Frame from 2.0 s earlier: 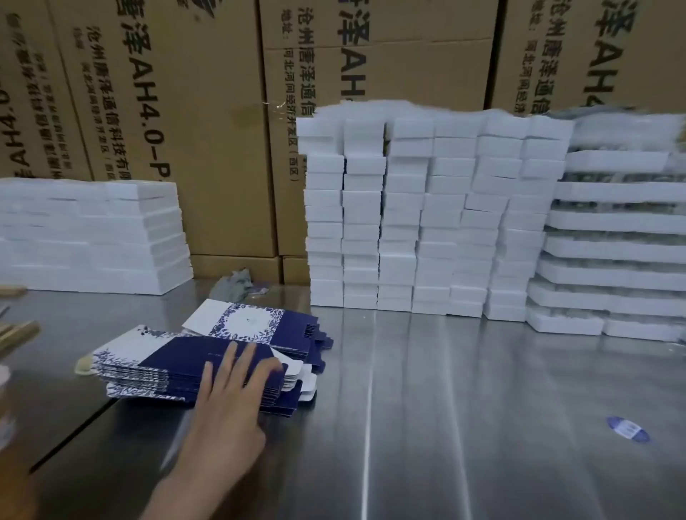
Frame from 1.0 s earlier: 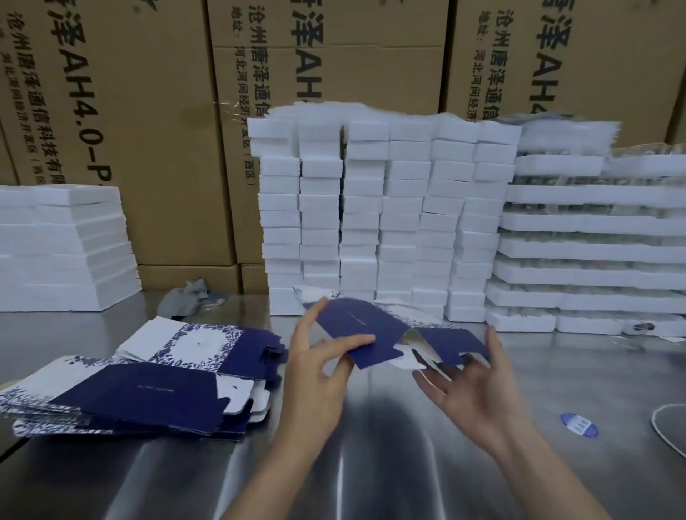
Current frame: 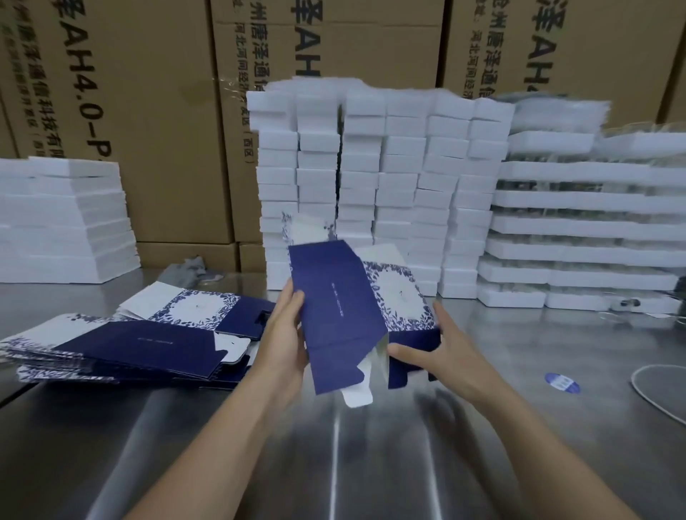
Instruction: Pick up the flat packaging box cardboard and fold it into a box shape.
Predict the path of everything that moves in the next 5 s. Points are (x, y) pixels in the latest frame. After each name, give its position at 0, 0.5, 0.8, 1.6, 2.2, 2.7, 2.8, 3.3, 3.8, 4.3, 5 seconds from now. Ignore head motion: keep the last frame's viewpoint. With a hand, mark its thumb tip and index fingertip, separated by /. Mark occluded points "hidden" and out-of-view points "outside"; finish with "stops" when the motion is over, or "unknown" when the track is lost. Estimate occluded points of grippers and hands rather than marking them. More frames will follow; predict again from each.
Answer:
navy and white floral cardboard box: (359, 311) (362, 296) (362, 305) (359, 292) (369, 283) (363, 310) (368, 311) (367, 305) (356, 285) (362, 308) (371, 303)
left hand: (308, 290)/(317, 269) (340, 290)/(304, 254) (333, 302)/(306, 251) (293, 285)/(301, 281) (298, 284)/(314, 290) (296, 282)/(314, 291) (300, 286)/(317, 294) (306, 293)/(317, 291) (312, 276)/(325, 288) (302, 282)/(313, 274) (339, 315)/(314, 262)
right hand: (387, 345)/(407, 304) (435, 323)/(393, 317) (388, 313)/(377, 313) (431, 294)/(410, 309) (440, 291)/(419, 300) (432, 297)/(412, 308) (434, 291)/(413, 305) (446, 291)/(431, 283) (402, 304)/(397, 297) (420, 311)/(405, 285) (404, 311)/(454, 258)

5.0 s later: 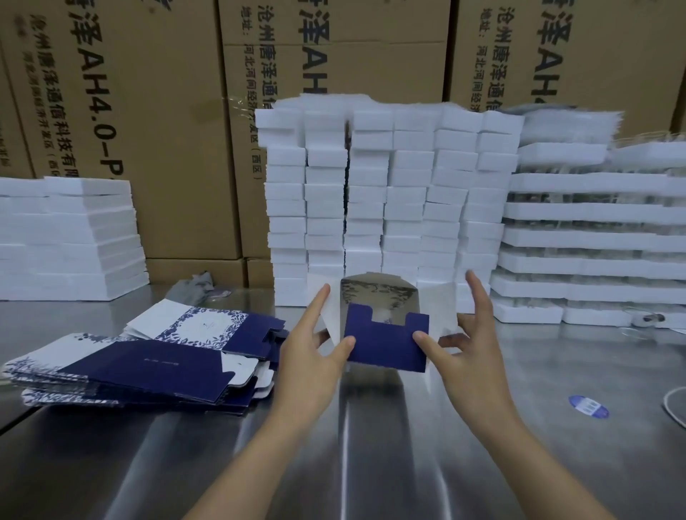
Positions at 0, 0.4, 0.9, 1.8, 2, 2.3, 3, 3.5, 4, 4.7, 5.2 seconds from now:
navy and white floral cardboard box: (383, 322) (385, 320) (399, 307) (380, 296) (376, 299) (365, 301) (380, 308) (403, 302) (405, 297) (395, 300) (396, 297)
left hand: (350, 333)/(323, 279) (342, 329)/(330, 272) (362, 329)/(323, 279) (362, 342)/(361, 372) (363, 347)/(363, 374) (357, 349)/(353, 371) (349, 339)/(336, 371) (381, 343)/(355, 371) (382, 343)/(371, 367) (372, 354)/(361, 374) (364, 353)/(358, 371)
right hand: (417, 330)/(469, 274) (406, 330)/(398, 357) (412, 343)/(415, 368) (402, 353)/(400, 370) (391, 357)/(398, 376) (379, 353)/(393, 371) (415, 319)/(429, 354) (410, 344)/(420, 367) (386, 353)/(391, 375) (392, 352)/(400, 370) (402, 347)/(406, 366)

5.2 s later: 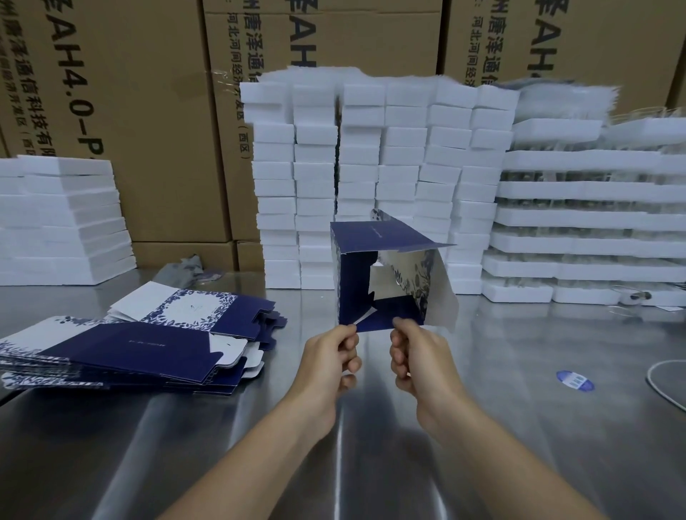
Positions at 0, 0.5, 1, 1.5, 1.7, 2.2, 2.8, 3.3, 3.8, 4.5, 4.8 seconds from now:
navy and white floral cardboard box: (386, 276) (367, 323) (370, 327) (334, 293) (327, 283) (365, 278) (382, 275) (376, 279) (378, 272) (384, 303) (377, 321)
left hand: (354, 332)/(347, 349) (333, 310)/(332, 270) (355, 308)/(344, 292) (300, 310)/(294, 315) (317, 318)/(312, 317) (345, 321)/(352, 344) (360, 319)/(367, 352) (362, 327)/(365, 355) (356, 321)/(356, 348) (333, 351)/(322, 297) (367, 347)/(352, 285)
right hand: (392, 326)/(395, 344) (412, 333)/(416, 357) (409, 298)/(422, 354) (367, 320)/(406, 329) (356, 326)/(372, 366) (384, 326)/(382, 347) (364, 333)/(363, 354) (361, 334)/(357, 357) (381, 332)/(379, 353) (424, 327)/(433, 344) (422, 320)/(431, 347)

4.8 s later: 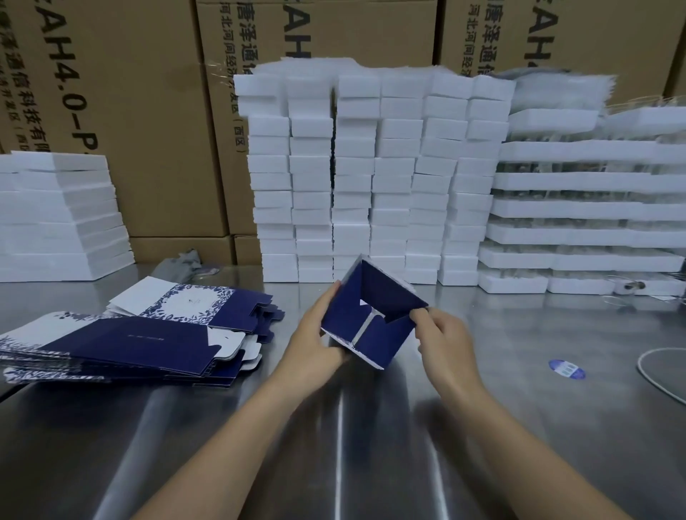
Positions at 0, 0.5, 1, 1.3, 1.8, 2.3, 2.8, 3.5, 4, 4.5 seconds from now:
navy and white floral cardboard box: (372, 313) (356, 294) (364, 295) (368, 295) (371, 288) (373, 286) (377, 286) (372, 290) (370, 286) (366, 283)
left hand: (362, 339)/(347, 278) (350, 308)/(321, 284) (355, 311)/(326, 288) (351, 308)/(328, 291) (352, 315)/(351, 343) (353, 323)/(351, 342) (363, 332)/(359, 352) (354, 338)/(355, 355) (337, 335)/(342, 347) (347, 324)/(350, 345)
right hand: (416, 312)/(425, 338) (376, 311)/(391, 295) (373, 310)/(358, 343) (375, 314)/(363, 343) (376, 316)/(364, 342) (364, 336)/(364, 355) (368, 334)/(375, 355) (373, 339)/(379, 354) (385, 334)/(382, 348) (388, 335)/(377, 350)

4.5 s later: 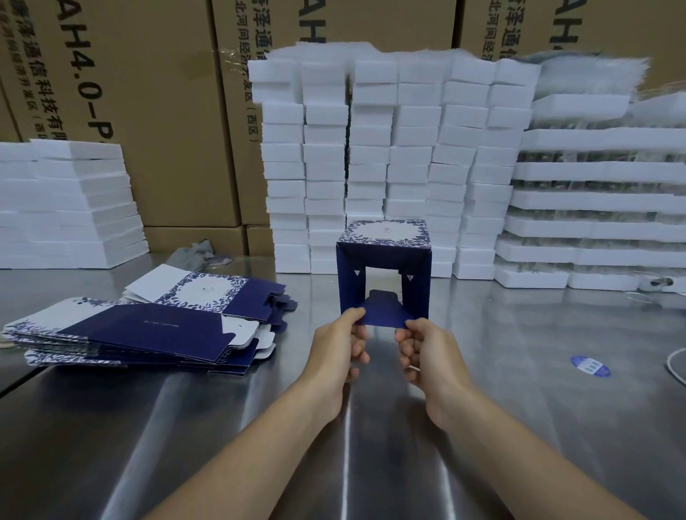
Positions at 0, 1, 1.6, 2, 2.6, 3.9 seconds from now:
navy and white floral cardboard box: (384, 273) (383, 312) (387, 322) (382, 312) (376, 312) (371, 311)
left hand: (363, 314)/(366, 336) (356, 301)/(348, 278) (365, 291)/(350, 302) (372, 318)/(358, 302) (358, 303)/(360, 304) (375, 314)/(353, 293)
right hand: (405, 326)/(394, 341) (414, 306)/(407, 304) (401, 304)/(415, 296) (395, 326)/(397, 301) (396, 316)/(406, 284) (390, 322)/(421, 284)

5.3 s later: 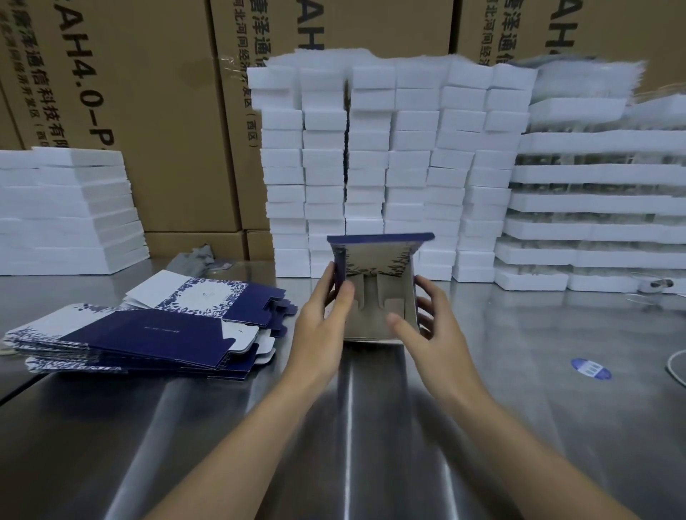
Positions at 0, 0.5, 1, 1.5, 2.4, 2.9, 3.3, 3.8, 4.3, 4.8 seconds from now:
navy and white floral cardboard box: (375, 292) (376, 307) (379, 299) (431, 322) (436, 298) (395, 297) (380, 304) (348, 291) (383, 273) (384, 275)
left hand: (347, 280)/(336, 257) (302, 289)/(311, 291) (317, 271)/(330, 279) (367, 297)/(376, 292) (366, 284)/(391, 280) (381, 287)/(359, 264) (357, 299)/(338, 291) (337, 296)/(341, 315) (377, 310)/(377, 330) (365, 312)/(370, 337)
right hand: (391, 317)/(410, 276) (447, 293)/(433, 296) (391, 292)/(389, 294) (418, 315)/(420, 328) (404, 267)/(384, 276) (395, 292)/(371, 265) (381, 319)/(373, 289) (344, 326)/(338, 371) (387, 314)/(380, 338) (374, 314)/(371, 338)

